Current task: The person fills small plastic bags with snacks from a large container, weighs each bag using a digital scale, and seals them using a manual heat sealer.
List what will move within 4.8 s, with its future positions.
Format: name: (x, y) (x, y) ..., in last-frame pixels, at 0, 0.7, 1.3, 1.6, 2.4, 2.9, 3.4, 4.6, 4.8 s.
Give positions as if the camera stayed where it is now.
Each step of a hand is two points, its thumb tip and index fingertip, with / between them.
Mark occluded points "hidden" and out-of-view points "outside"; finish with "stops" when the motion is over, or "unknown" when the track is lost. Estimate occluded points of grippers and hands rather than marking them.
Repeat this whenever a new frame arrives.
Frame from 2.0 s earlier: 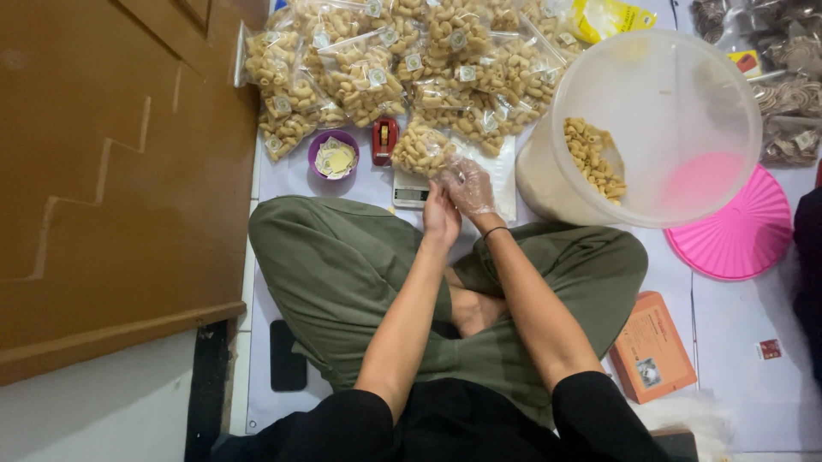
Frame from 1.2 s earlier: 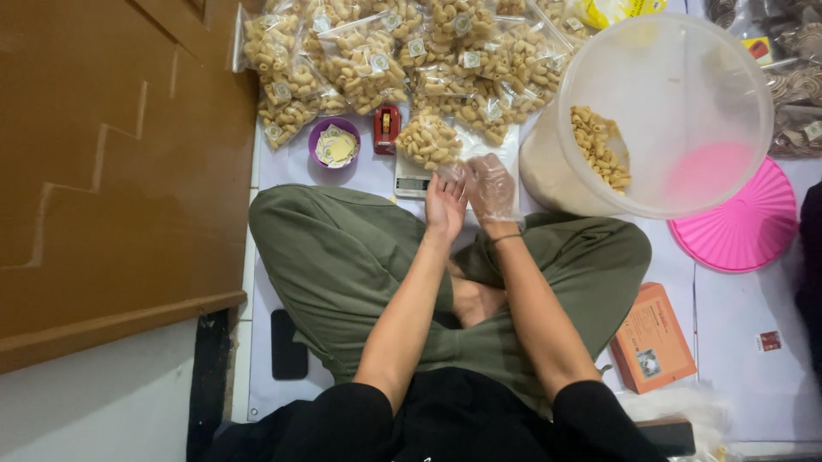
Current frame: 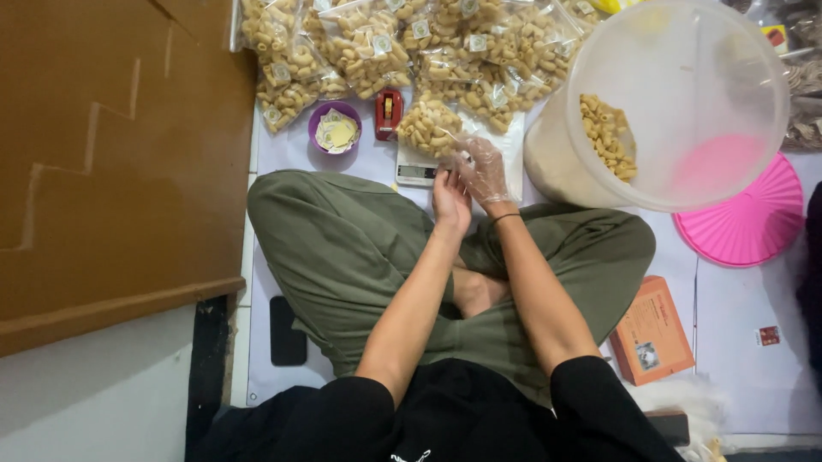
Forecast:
left hand: (446, 171)/(446, 160) (437, 154)/(453, 156) (440, 166)/(450, 164) (441, 163)/(450, 163) (441, 167)/(447, 161) (445, 171)/(446, 164) (446, 169)/(442, 160) (450, 177)/(445, 162) (451, 175)/(446, 163)
right hand: (450, 156)/(452, 143) (447, 173)/(445, 145) (445, 172)/(446, 163) (480, 171)/(477, 162) (490, 171)/(483, 160) (448, 166)/(448, 139) (459, 162)/(454, 155) (479, 169)/(477, 164) (465, 157)/(468, 154)

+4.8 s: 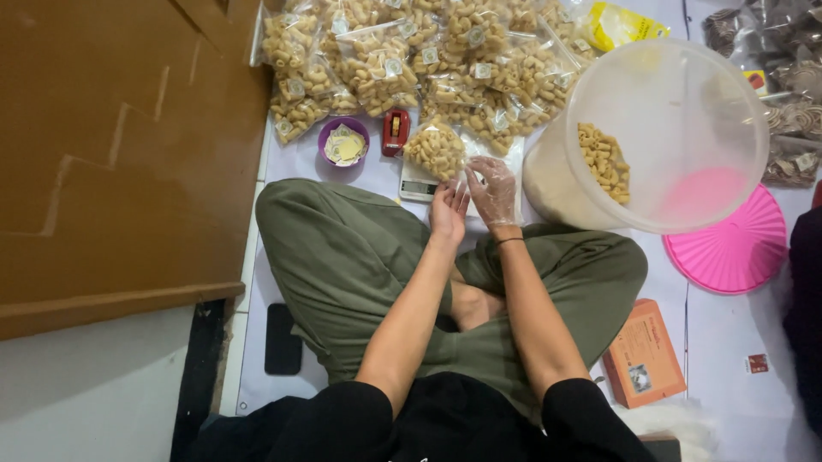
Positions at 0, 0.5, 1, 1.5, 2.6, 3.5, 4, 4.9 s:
small clear bag of snacks: (435, 150) (431, 145) (434, 145) (429, 147) stops
left hand: (448, 189)/(443, 178) (445, 181)/(433, 171) (440, 181)/(438, 174) (439, 175)/(448, 172) (409, 132)/(417, 116) (446, 192)/(431, 182) (426, 178)/(434, 174) (430, 182)/(437, 178)
right hand: (463, 170)/(465, 168) (449, 179)/(444, 159) (445, 175)/(449, 165) (447, 178)/(442, 177) (573, 140)/(573, 130) (455, 179)/(445, 158) (441, 180)/(426, 164) (435, 170)/(437, 168)

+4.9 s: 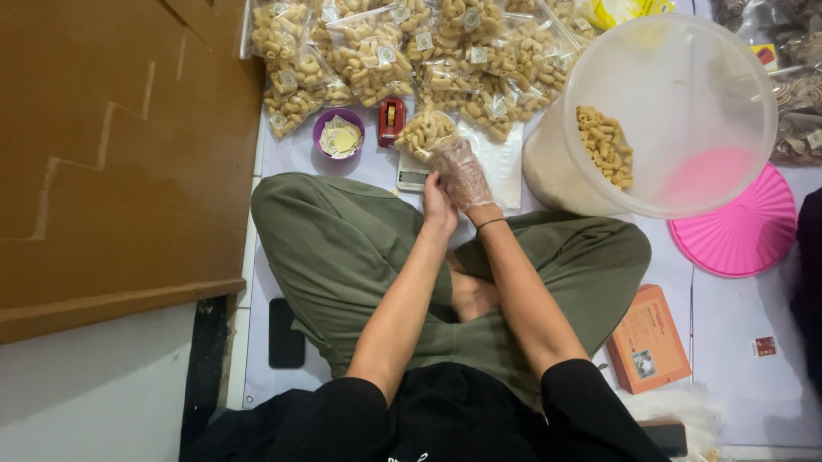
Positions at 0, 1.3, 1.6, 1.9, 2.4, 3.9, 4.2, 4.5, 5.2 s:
left hand: (435, 172)/(441, 168) (441, 178)/(443, 167) (457, 190)/(453, 178) (457, 187)/(451, 178) (441, 175)/(446, 166) (448, 168)/(457, 167) (445, 169)/(454, 171) (439, 160)/(450, 162) (439, 164)/(446, 165)
right hand: (439, 160)/(441, 159) (589, 110)/(595, 94) (588, 109)/(598, 93) (491, 160)/(487, 159) (459, 176)/(457, 157) (449, 171)/(451, 156) (447, 169)/(451, 156) (444, 169)/(449, 160) (450, 163)/(456, 162)

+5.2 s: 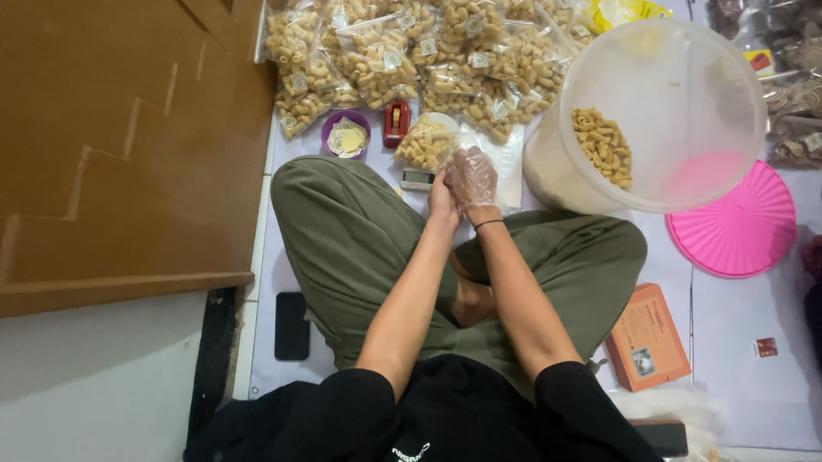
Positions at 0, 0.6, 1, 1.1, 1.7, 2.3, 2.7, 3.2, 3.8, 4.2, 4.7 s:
left hand: (443, 164)/(450, 165) (444, 170)/(449, 169) (446, 182)/(450, 175) (449, 184)/(448, 174) (447, 186)/(434, 171) (450, 179)/(443, 159) (445, 178)/(439, 160) (456, 189)/(450, 173) (484, 186)/(494, 171) (449, 190)/(443, 176) (438, 164)/(446, 167)
right hand: (454, 161)/(459, 160) (585, 115)/(585, 109) (610, 100)/(625, 82) (587, 107)/(596, 98) (457, 170)/(452, 155) (442, 166)/(443, 148) (451, 168)/(451, 164) (597, 86)/(606, 72) (552, 97)/(563, 89) (469, 173)/(459, 161) (445, 169)/(442, 152)

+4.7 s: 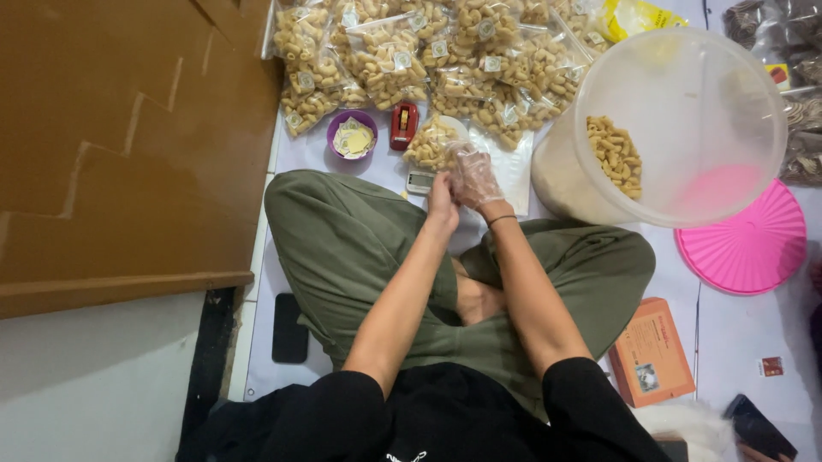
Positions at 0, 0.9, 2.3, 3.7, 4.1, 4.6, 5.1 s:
left hand: (445, 169)/(454, 173) (447, 166)/(449, 173) (398, 157)/(397, 142) (469, 200)/(471, 185) (467, 197)/(467, 182) (465, 197)/(465, 182) (460, 166)/(437, 157)
right hand: (452, 175)/(450, 158) (459, 168)/(457, 166) (490, 169)/(486, 157) (477, 162)/(468, 150) (480, 163)/(470, 151) (484, 163)/(474, 152) (456, 163)/(451, 135)

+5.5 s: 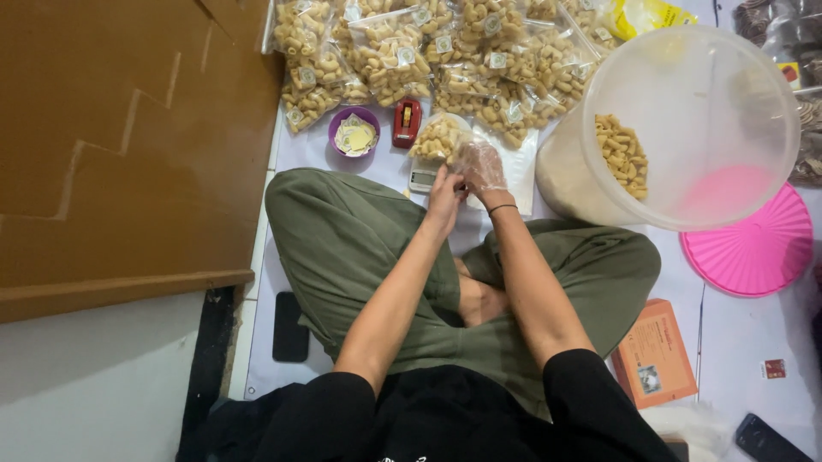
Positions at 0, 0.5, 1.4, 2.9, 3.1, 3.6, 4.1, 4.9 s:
left hand: (463, 175)/(445, 161) (474, 189)/(475, 177) (454, 197)/(458, 182) (453, 191)/(439, 164) (452, 190)/(441, 163) (440, 189)/(428, 169) (376, 141)/(373, 119) (450, 181)/(440, 171)
right hand: (457, 159)/(460, 158) (490, 159)/(482, 151) (602, 147)/(598, 146) (450, 168)/(449, 156) (447, 176)/(450, 169) (517, 159)/(501, 142) (608, 138)/(617, 127) (472, 185)/(469, 167)

